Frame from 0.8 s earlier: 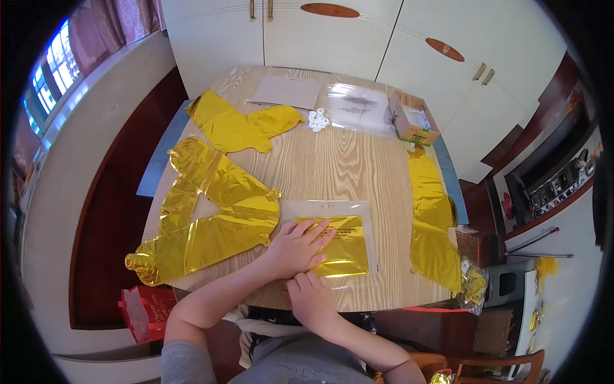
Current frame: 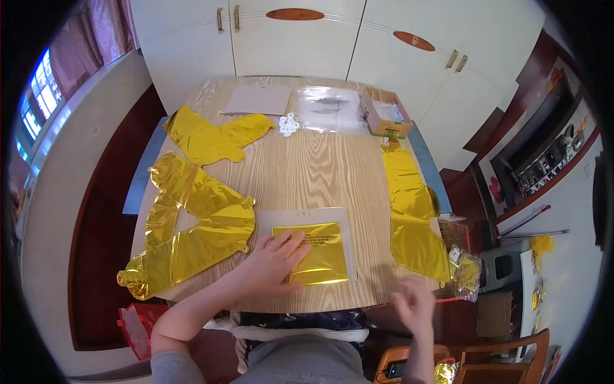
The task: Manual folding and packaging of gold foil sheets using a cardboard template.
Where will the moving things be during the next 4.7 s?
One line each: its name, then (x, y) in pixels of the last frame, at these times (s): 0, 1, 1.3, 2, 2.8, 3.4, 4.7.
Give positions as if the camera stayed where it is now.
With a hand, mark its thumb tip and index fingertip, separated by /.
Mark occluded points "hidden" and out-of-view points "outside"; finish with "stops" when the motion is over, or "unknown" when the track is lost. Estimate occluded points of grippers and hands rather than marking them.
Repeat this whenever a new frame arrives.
clear packet with folded gold foil and cardboard backing: (309, 251) (305, 261) (305, 264) (307, 269) (305, 268) (305, 267) (315, 307)
left hand: (298, 280)/(308, 246) (281, 305)/(288, 285) (280, 308)/(285, 287) (265, 312)/(266, 307) (265, 298)/(260, 302) (315, 323)/(319, 298) (270, 335)/(259, 317)
right hand: (393, 294)/(402, 285) (353, 306)/(354, 291) (352, 315)/(353, 293) (353, 306)/(358, 303) (351, 296)/(358, 298) (340, 318)/(329, 299) (346, 330)/(344, 323)

